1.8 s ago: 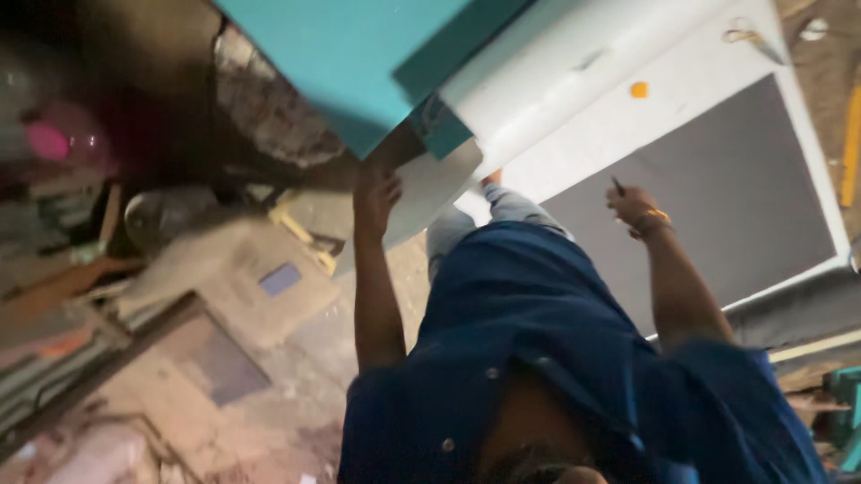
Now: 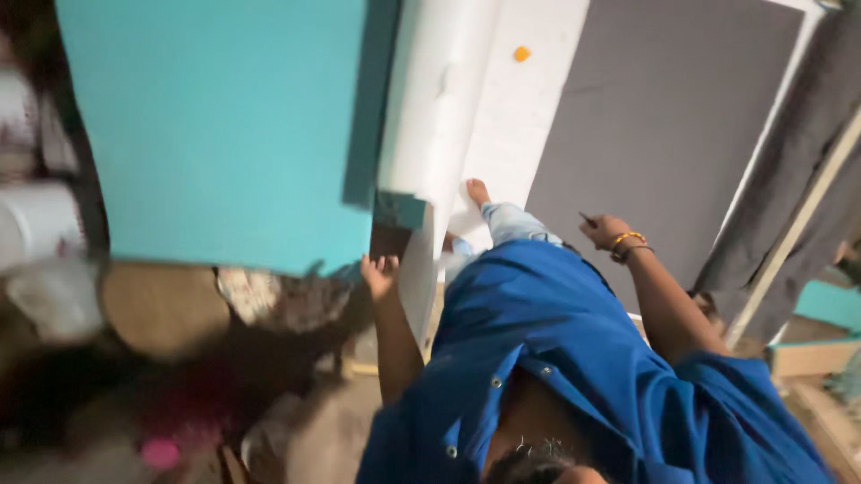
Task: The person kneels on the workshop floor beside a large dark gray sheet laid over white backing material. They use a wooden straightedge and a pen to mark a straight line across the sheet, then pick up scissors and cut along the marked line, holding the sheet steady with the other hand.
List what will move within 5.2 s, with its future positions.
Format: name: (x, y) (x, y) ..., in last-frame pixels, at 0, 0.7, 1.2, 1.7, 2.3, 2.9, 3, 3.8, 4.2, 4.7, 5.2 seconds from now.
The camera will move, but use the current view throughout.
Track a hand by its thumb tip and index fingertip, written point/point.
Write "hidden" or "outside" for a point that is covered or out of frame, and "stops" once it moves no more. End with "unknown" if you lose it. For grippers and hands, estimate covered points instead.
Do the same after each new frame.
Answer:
black pen: (588, 219) (640, 164) (662, 144) (685, 148) (698, 135) outside outside outside outside outside outside
left hand: (388, 235)/(351, 228) (476, 128)/(468, 111) (544, 122)/(535, 105) (531, 5)/outside outside outside outside outside outside outside outside
right hand: (571, 223)/(580, 224) (630, 155)/(628, 157) (654, 129)/(648, 145) (686, 128)/(672, 144) (716, 110)/(686, 110) outside outside outside outside outside outside

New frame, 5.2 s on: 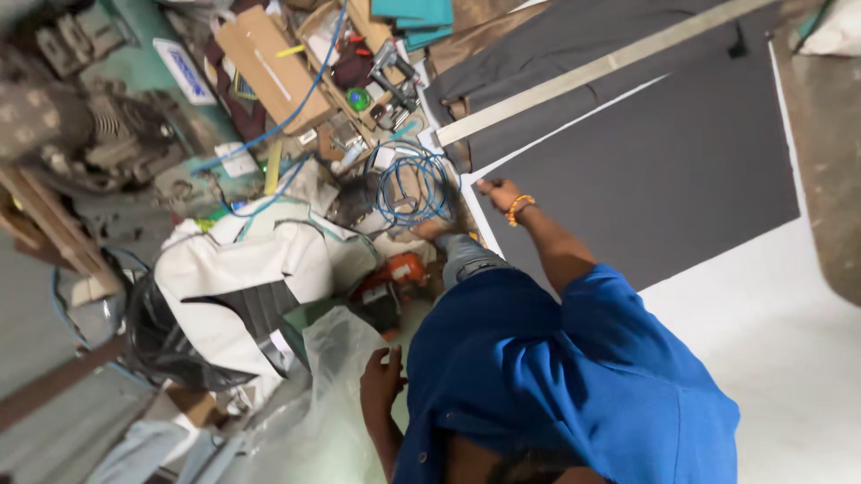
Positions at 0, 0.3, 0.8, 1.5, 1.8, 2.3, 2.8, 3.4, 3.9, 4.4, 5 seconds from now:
black pen: (487, 184) (491, 195) (548, 237) (566, 259) (570, 269) (592, 289) (609, 257) (631, 237) (649, 245) (641, 235) (634, 246)
left hand: (400, 346)/(391, 350) (398, 329)/(386, 321) (408, 331)/(397, 337) (425, 344)/(409, 322) (450, 353)/(436, 327) (477, 355)/(466, 331) (477, 331)/(469, 321) (487, 348)/(489, 353) (497, 331)/(494, 329) (500, 339)/(493, 337) (498, 328)/(487, 322)
right hand: (468, 173)/(472, 190) (469, 182)/(471, 201) (532, 224)/(532, 240) (550, 251)/(551, 263) (556, 262)/(555, 272) (579, 279)/(576, 289) (592, 244)/(588, 258) (617, 226)/(615, 241) (627, 233)/(626, 246) (623, 225)/(623, 240) (613, 237)/(613, 250)

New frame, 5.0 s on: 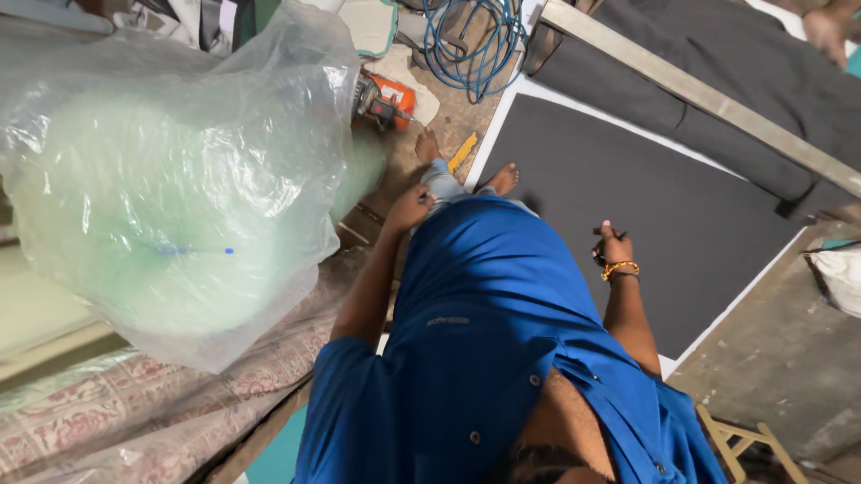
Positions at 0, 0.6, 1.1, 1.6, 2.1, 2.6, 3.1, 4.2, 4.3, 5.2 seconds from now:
black pen: (609, 233) (554, 201) (550, 184) (543, 193) (543, 180) (576, 137) (560, 47) (463, 4) outside outside
left hand: (444, 188)/(438, 180) (412, 198)/(418, 172) (402, 189)/(406, 165) (398, 180)/(403, 156) (411, 174)/(413, 149) (429, 151)/(420, 128) (426, 137)/(415, 116) (350, 127)/(341, 109) (347, 106)/(337, 90) (355, 82)/(345, 88)
right hand: (604, 210)/(589, 224) (544, 179)/(535, 195) (538, 162)/(532, 179) (530, 170)/(525, 189) (530, 156)/(524, 173) (555, 120)/(555, 142) (531, 38)/(538, 58) (426, 4)/(450, 22) outside outside

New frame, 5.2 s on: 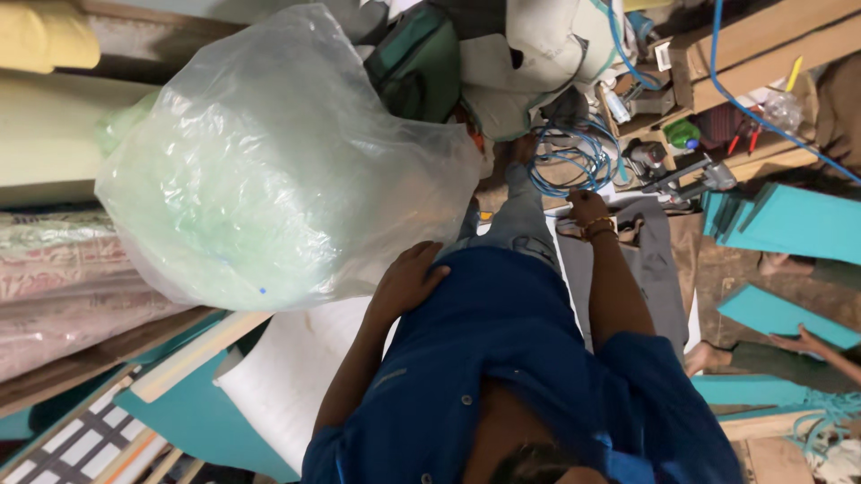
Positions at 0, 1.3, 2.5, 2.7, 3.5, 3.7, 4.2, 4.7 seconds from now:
black pen: (579, 196) (584, 186) (592, 180) hidden hidden hidden hidden hidden
left hand: (446, 268)/(438, 243) (398, 149)/(357, 127) (448, 178)/(442, 152) (375, 203)/(356, 179) (280, 178)/(230, 192) (271, 171)/(218, 185) (316, 263)/(284, 267) (432, 282)/(431, 267)
right hand: (559, 172)/(556, 189) (561, 163)/(562, 182) (568, 155)/(567, 172) (564, 160)/(569, 176) (532, 162)/(538, 173) (520, 180)/(526, 187) (512, 214)/(519, 209) (458, 244)/(471, 232)

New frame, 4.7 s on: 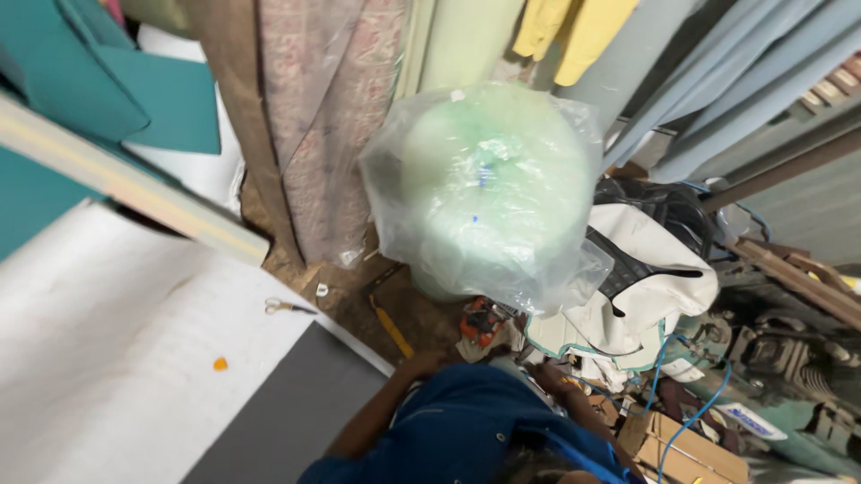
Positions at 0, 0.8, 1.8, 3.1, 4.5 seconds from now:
black pen: hidden (449, 354) (377, 398) (327, 455) (261, 415)
left hand: (459, 368)/(457, 359) (450, 351)/(449, 338) (391, 403)/(386, 401) (329, 433)/(345, 450) (249, 399)/(279, 400)
right hand: (515, 363)/(518, 367) (451, 350)/(444, 345) (503, 362)/(509, 360) (384, 327)/(386, 319) (319, 253)/(326, 253)

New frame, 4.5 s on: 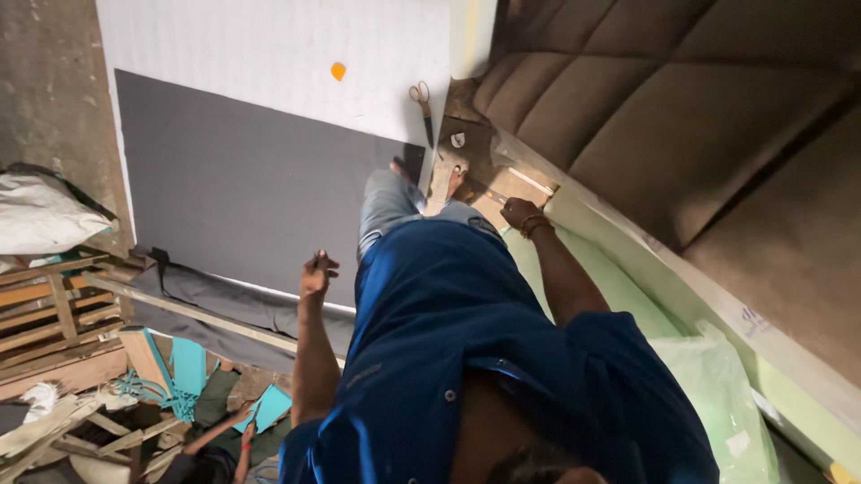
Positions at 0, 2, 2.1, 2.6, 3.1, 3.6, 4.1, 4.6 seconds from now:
black pen: (319, 259) (189, 68) (194, 58) (185, 23) outside (259, 75) (216, 194) (221, 184)
cream foam slab: (471, 36) hidden outside (579, 15) (562, 55) (601, 130) stops
left hand: (324, 243)/(339, 258) (198, 37)/(224, 67) (196, 25)/(225, 55) (201, 4)/(220, 40) outside (268, 62)/(266, 89) (233, 175)/(238, 205) (237, 168)/(250, 200)

